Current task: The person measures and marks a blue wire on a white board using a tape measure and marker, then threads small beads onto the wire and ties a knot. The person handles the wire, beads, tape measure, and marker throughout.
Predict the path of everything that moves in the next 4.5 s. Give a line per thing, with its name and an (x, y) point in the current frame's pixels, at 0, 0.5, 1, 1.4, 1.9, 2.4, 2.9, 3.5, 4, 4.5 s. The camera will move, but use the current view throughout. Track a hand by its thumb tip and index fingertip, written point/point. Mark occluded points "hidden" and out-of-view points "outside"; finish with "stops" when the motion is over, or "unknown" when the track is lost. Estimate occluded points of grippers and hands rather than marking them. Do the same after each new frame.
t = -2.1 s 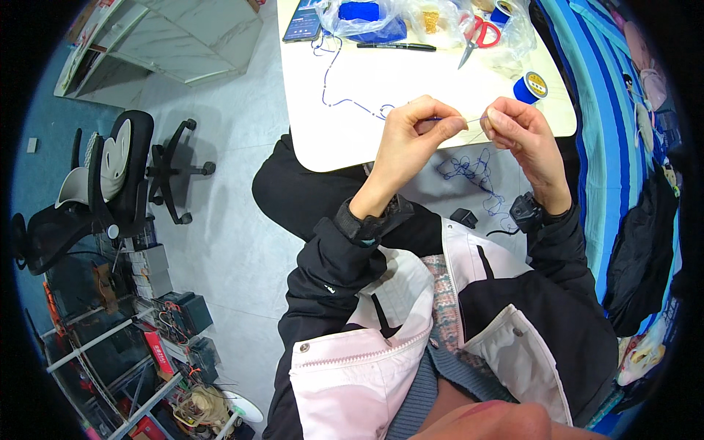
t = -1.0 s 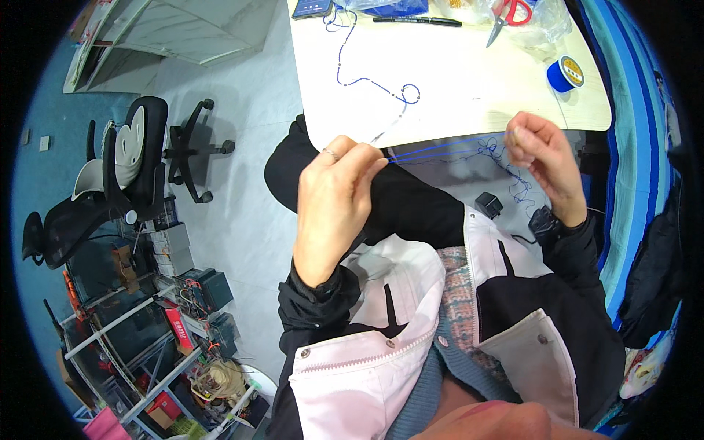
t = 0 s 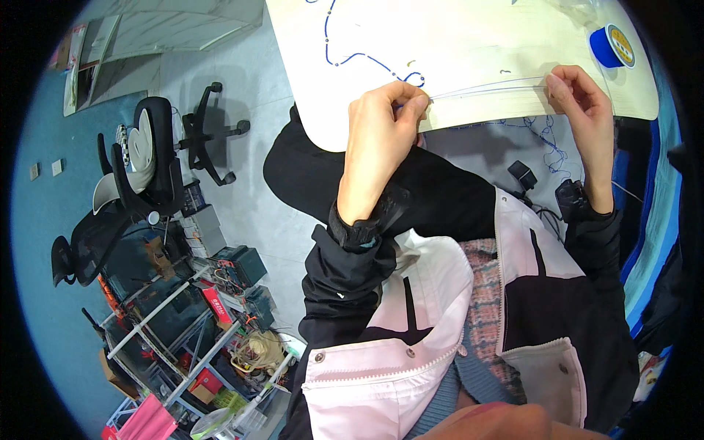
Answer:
blue beaded wire: (411, 78) (413, 76) (414, 76) (413, 75) (410, 77) (438, 115) (407, 116) (477, 102) (479, 102) (496, 81)
left hand: (419, 99)/(420, 101) (417, 98)/(418, 100) (419, 96)/(418, 101) (422, 94)/(423, 94) (438, 90)/(438, 93) (439, 84)/(436, 79) (446, 68)/(452, 64) (464, 95)/(462, 90) (467, 98)/(463, 97) (435, 76)/(446, 89)
right hand: (548, 82)/(545, 79) (546, 83)/(543, 76) (547, 85)/(543, 77) (549, 84)/(546, 77) (560, 78)/(554, 70) (585, 88)/(563, 71) (630, 55)/(588, 14) (515, 87)/(489, 105) (494, 109)/(488, 115) (538, 88)/(523, 90)

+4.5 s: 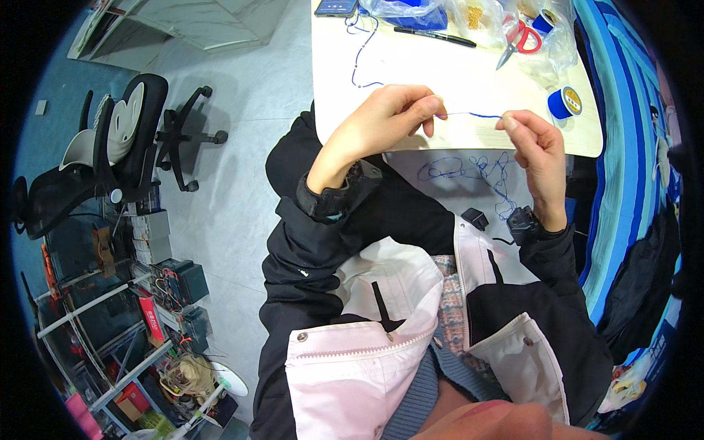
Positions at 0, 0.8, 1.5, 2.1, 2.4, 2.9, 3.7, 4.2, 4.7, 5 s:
blue beaded wire: (480, 115) (449, 98) (460, 86) (465, 97) (464, 95) (463, 93) (411, 117) (403, 119) (393, 119) (394, 118)
left hand: (442, 105)/(443, 118) (398, 94)/(394, 93) (404, 63)/(396, 65) (419, 82)/(410, 68) (417, 81)/(408, 67) (415, 80)/(407, 67) (365, 105)/(369, 94) (377, 121)/(380, 108) (355, 116)/(356, 102) (351, 106)/(358, 96)
right hand: (507, 122)/(496, 125) (576, 136)/(569, 130) (556, 139)/(545, 137) (545, 141)/(535, 137) (544, 140)/(534, 137) (545, 138)/(536, 137) (561, 138)/(555, 130) (567, 140)/(558, 133) stops

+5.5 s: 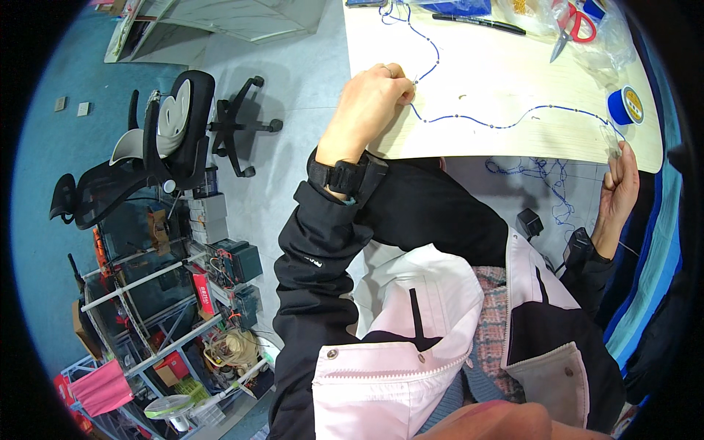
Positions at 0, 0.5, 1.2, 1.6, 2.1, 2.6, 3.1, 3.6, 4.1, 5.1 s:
blue beaded wire: (442, 118) (488, 127) (488, 121) (490, 123) (492, 112) (500, 104) (499, 106) (499, 110) (496, 114) (471, 83)
left hand: (402, 94)/(407, 92) (476, 115)/(481, 105) (478, 114)/(483, 103) (479, 119)/(480, 114) (466, 110)/(466, 103) (439, 93)/(440, 87) (434, 90)/(439, 87) (460, 94)/(457, 88) (453, 97)/(448, 89) (399, 61)/(390, 60)
right hand: (627, 148)/(619, 137) (523, 115)/(510, 109) (505, 109)/(496, 112) (505, 109)/(496, 112) (519, 107)/(511, 108) (540, 107)/(533, 106) (536, 109)/(531, 106) (525, 112)/(519, 110) (529, 105)/(522, 101) (637, 135)/(631, 130)

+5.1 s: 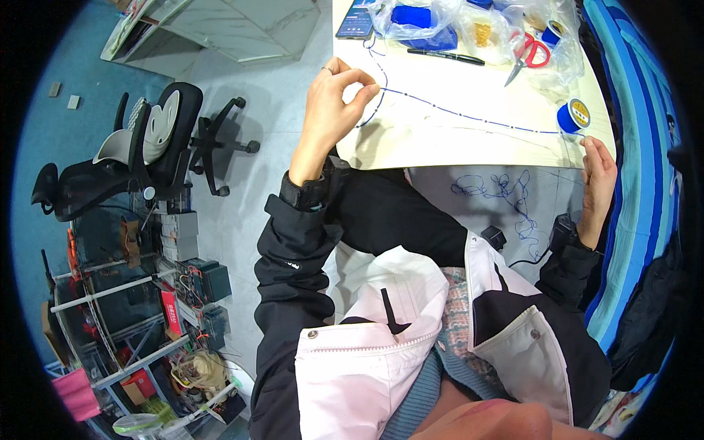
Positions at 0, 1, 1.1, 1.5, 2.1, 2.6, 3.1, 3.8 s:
blue beaded wire: (433, 106) (434, 105) (432, 108) (428, 95) (426, 88) (419, 78) (405, 75) (403, 83)
left hand: (375, 86)/(368, 85) (349, 82)/(342, 79) (351, 78)/(342, 75) (389, 61)/(382, 56) (392, 56)/(388, 51) (441, 142)/(436, 111) (475, 165)/(476, 158) (448, 173)/(451, 181)
right hand: (586, 140)/(581, 137) (562, 138)/(556, 136) (559, 136)/(553, 134) (540, 134)/(532, 131) (534, 134)/(527, 130) (517, 140)/(509, 137) (486, 167)/(485, 166) (480, 169)/(476, 177)

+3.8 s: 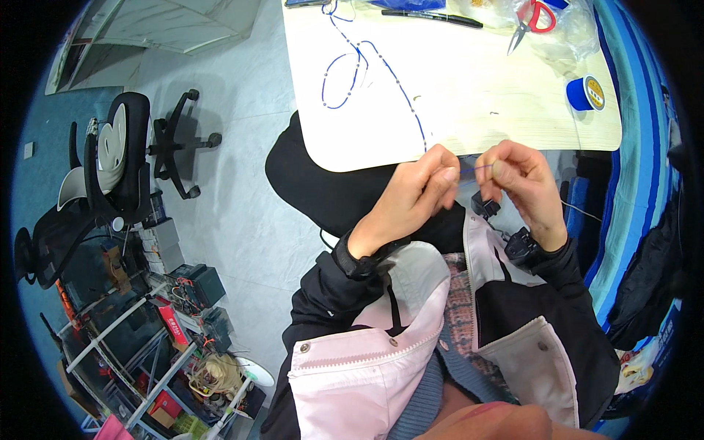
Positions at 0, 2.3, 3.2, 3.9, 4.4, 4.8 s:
blue beaded wire: (383, 58) (407, 83) (404, 81) (403, 80) (402, 79) (417, 84)
left hand: (449, 170)/(452, 178) (421, 128)/(420, 127) (420, 131)/(421, 130) (424, 130)/(422, 129) (423, 132)/(422, 130) (434, 132)/(437, 133)
right hand: (491, 168)/(485, 176) (551, 120)/(540, 114) (554, 125)/(556, 121) (565, 117)/(555, 115) (553, 119)/(547, 111) (602, 85)/(585, 74)

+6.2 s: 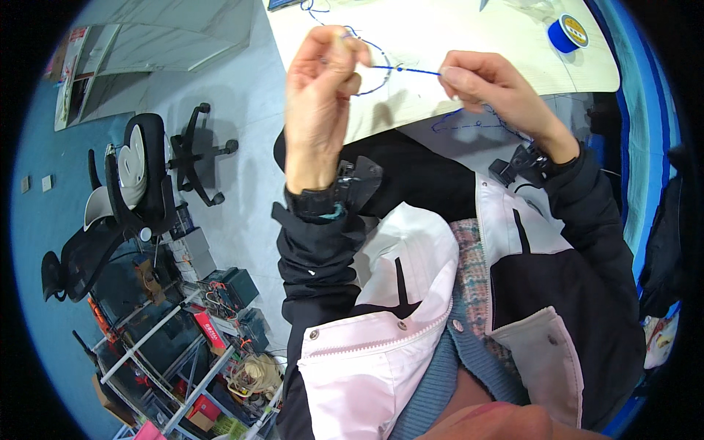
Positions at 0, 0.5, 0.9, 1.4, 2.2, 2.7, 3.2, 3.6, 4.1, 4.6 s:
blue beaded wire: (400, 68) (431, 48) (445, 51) (443, 32) (492, 115) (483, 138) outside outside (438, 17) (475, 69)
left hand: (348, 47)/(346, 34) (255, 27)/(254, 22) (210, 38)/(210, 33) (145, 62)/(144, 59) outside (542, 72)/(535, 73) outside outside (143, 31)/(136, 39) outside
right hand: (450, 76)/(449, 98) (577, 95)/(579, 118) (610, 127)/(611, 144) (633, 136)/(630, 143) (676, 148)/(645, 141) (572, 102)/(534, 97) (619, 109)/(612, 120) (640, 143)/(636, 151) (631, 162)/(628, 168) (639, 143)/(608, 152)

